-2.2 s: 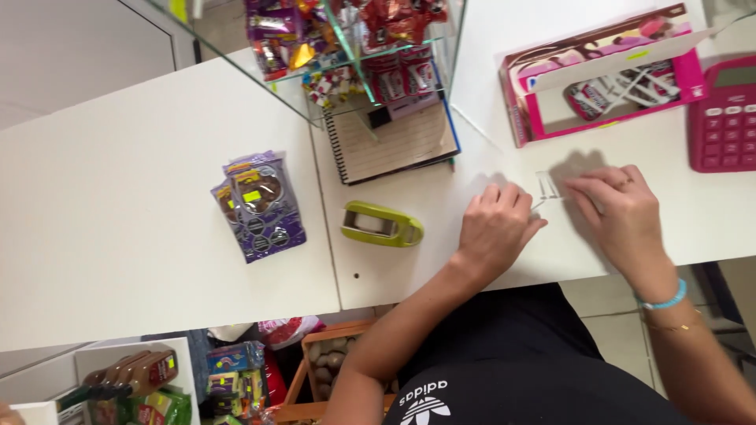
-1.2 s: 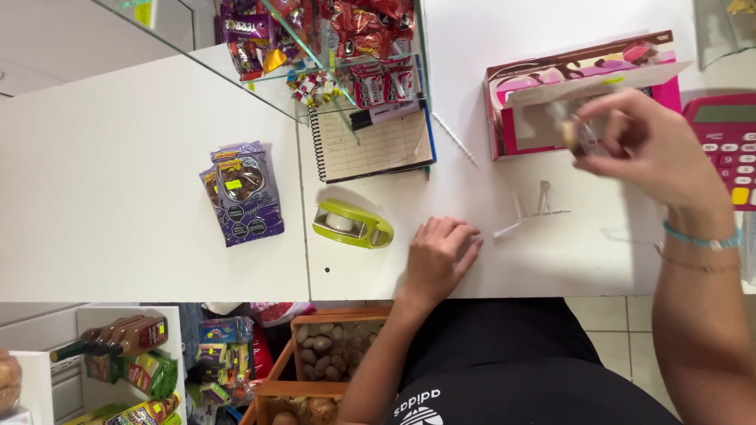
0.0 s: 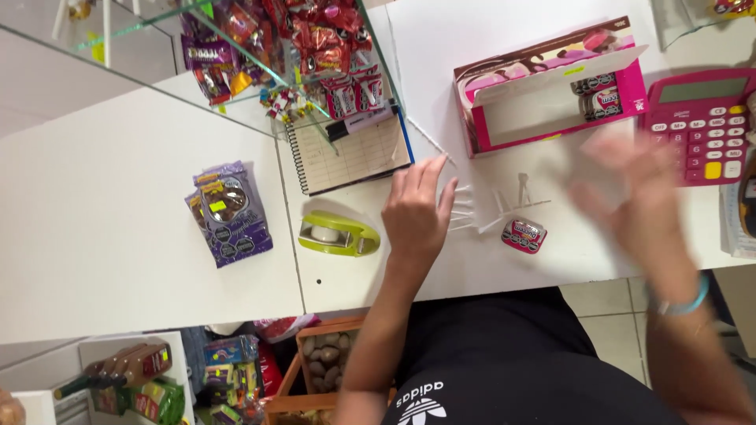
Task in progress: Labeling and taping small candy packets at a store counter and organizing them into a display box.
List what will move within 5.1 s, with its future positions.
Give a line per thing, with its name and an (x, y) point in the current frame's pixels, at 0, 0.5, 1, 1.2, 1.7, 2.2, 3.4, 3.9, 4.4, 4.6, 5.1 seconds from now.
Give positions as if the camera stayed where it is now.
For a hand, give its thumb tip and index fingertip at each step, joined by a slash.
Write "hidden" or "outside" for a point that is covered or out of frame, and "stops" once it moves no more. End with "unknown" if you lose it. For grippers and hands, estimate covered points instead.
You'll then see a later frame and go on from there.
pink candy display box: (550, 89) (560, 88) (572, 86) (562, 80) (553, 81) (536, 88) (544, 92) stops
left hand: (455, 178)/(446, 155) (509, 161)/(484, 59) (514, 153)/(475, 50) (510, 148)/(463, 44) (499, 156)/(444, 62) (487, 179)/(470, 138) (383, 275)/(377, 272) (360, 256)/(339, 259) (361, 253)/(339, 250) (363, 253)/(349, 246) (355, 263)/(360, 240)
right hand: (572, 192)/(587, 145) (610, 78)/(621, 36) (627, 60)/(648, 47) (618, 52)/(640, 45) (609, 48)/(639, 42) (575, 121)/(580, 99) (460, 247)/(460, 246) (355, 237)/(361, 232) (365, 244)/(374, 247) (379, 244)/(385, 250) (383, 240)/(381, 250)

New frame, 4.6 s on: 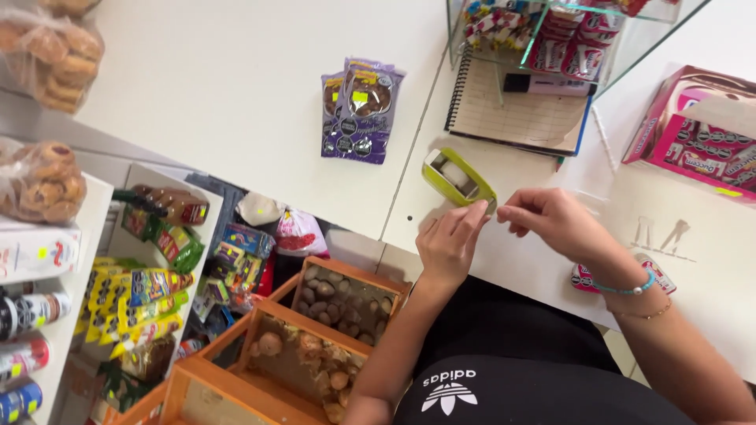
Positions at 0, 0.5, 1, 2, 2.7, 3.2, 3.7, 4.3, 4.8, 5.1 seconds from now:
small pink candy packet: (586, 279) (586, 279) (586, 279) (586, 279) (586, 279) (586, 279) (586, 279) (573, 273) (581, 270) (601, 271)
bunch of white sticks: (558, 215) (558, 215) (558, 215) (557, 216) (565, 217) (579, 239) (560, 226) (562, 219) stops
left hand: (489, 211)/(486, 198) (482, 216)/(504, 197) (503, 235)/(520, 222) (578, 233)/(560, 197) (578, 248)/(568, 214) (599, 234)/(583, 237) (573, 226)/(563, 219) (599, 296)/(602, 247) (588, 287)/(607, 251) (608, 292)/(607, 251)
right hand: (503, 211)/(502, 220) (499, 211)/(489, 218) (609, 243)/(623, 225) (578, 201)/(565, 169) (583, 222)/(579, 179) (611, 229)/(633, 181) (686, 232)/(724, 202) (614, 281)/(616, 266) (605, 273)/(627, 248) (643, 288)/(638, 271)

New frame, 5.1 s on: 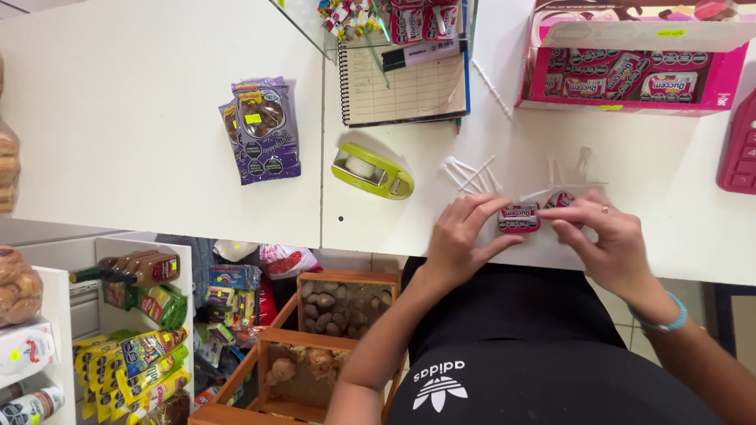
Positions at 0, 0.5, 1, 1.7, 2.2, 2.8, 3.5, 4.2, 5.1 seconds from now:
small pink candy packet: (519, 217) (525, 216) (525, 216) (517, 220) (518, 216) (411, 22) (412, 21) (404, 14) hidden
left hand: (522, 237)/(508, 199) (537, 239)/(535, 235) (523, 244)/(525, 240) (512, 233)/(505, 216) (509, 227)/(513, 225) (424, 38)/(407, 30) (426, 37)/(408, 17) (410, 45)/(412, 11) (399, 200)/(379, 198)
right hand: (552, 223)/(543, 209) (560, 244)/(537, 235) (538, 233)/(533, 226) (519, 212)/(533, 215) (530, 190)/(555, 184) (597, 239)/(622, 239) (595, 237)/(620, 238) (600, 242)/(624, 243) (387, 180)/(397, 176)

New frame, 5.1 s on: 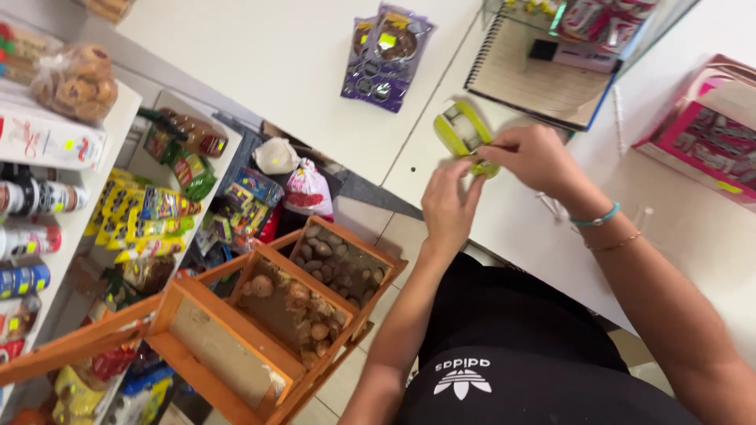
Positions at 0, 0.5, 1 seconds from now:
green tape dispenser: (465, 137) (464, 136) (483, 129)
left hand: (485, 174)/(471, 162) (483, 171)/(480, 152) (484, 172)/(504, 155)
right hand: (482, 153)/(490, 155) (498, 169)/(500, 177) (483, 197)/(476, 206)

